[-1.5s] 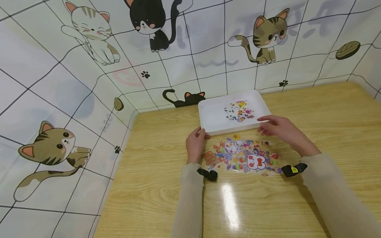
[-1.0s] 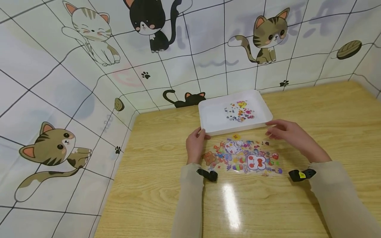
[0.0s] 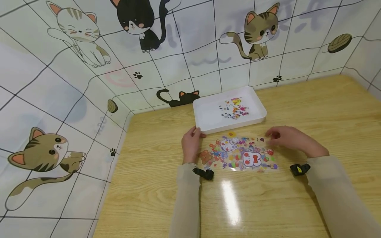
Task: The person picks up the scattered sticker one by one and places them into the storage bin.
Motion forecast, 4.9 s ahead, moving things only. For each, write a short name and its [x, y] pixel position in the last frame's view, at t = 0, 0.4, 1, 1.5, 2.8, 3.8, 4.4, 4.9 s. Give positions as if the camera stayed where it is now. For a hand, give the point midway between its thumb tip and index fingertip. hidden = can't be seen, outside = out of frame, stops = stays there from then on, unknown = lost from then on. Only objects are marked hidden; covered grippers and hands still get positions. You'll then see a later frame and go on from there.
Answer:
clear sticker sheet with white bunny and red bow: [251, 159] [251, 160] [252, 156] [252, 156] [253, 149] [253, 144] [259, 139] [265, 135]
right hand: [269, 139] [267, 141] [269, 140] [271, 145] [271, 139] [276, 137] [283, 129] [291, 124]

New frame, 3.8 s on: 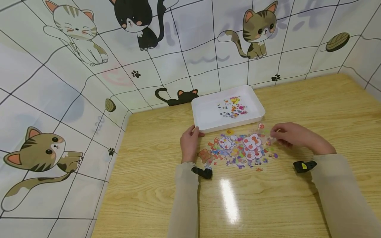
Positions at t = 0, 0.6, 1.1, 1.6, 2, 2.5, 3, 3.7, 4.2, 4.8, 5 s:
clear sticker sheet with white bunny and red bow: [251, 143] [257, 138] [264, 134] [270, 130] [273, 129] [276, 128] [278, 127] [275, 126] [268, 125] [260, 120] [257, 119]
right hand: [274, 136] [282, 127] [289, 123] [297, 120] [302, 120] [304, 119] [308, 119] [303, 119] [296, 119] [289, 117] [286, 117]

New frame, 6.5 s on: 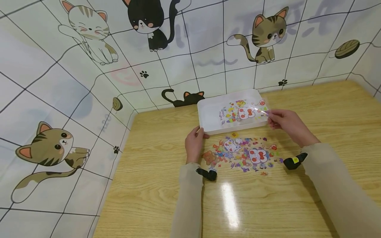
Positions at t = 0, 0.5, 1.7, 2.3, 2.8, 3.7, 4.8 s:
clear sticker sheet with white bunny and red bow: [244, 114] [236, 106] [236, 104] [236, 107] stops
right hand: [271, 114] [260, 106] [258, 101] stops

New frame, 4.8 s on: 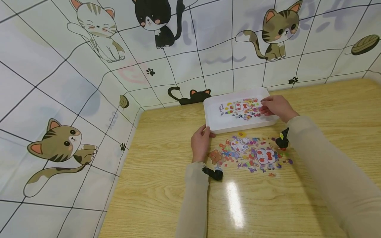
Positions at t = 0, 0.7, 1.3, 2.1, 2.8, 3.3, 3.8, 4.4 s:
right hand: [265, 101] [265, 101] [270, 106] [281, 121] [286, 129] [285, 136] [283, 141] [282, 142]

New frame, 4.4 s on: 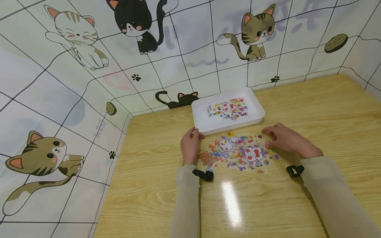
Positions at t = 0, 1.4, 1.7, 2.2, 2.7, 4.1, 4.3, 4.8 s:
clear sticker sheet with white bunny and red bow: [252, 154] [251, 153] [250, 152] [250, 149] [251, 149] [252, 148] [252, 148] [250, 145]

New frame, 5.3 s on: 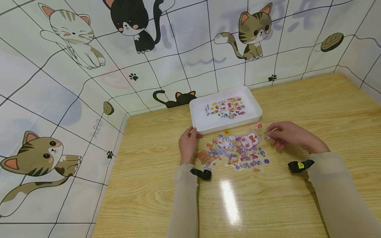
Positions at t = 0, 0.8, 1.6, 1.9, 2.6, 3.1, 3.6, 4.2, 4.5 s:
clear sticker sheet with white bunny and red bow: [248, 141] [260, 135] [267, 130] [269, 129] [275, 127] [273, 126] [270, 126] [259, 123] [250, 123]
right hand: [270, 134] [284, 122] [292, 119] [295, 119] [302, 117] [301, 117] [297, 117] [286, 115] [277, 116]

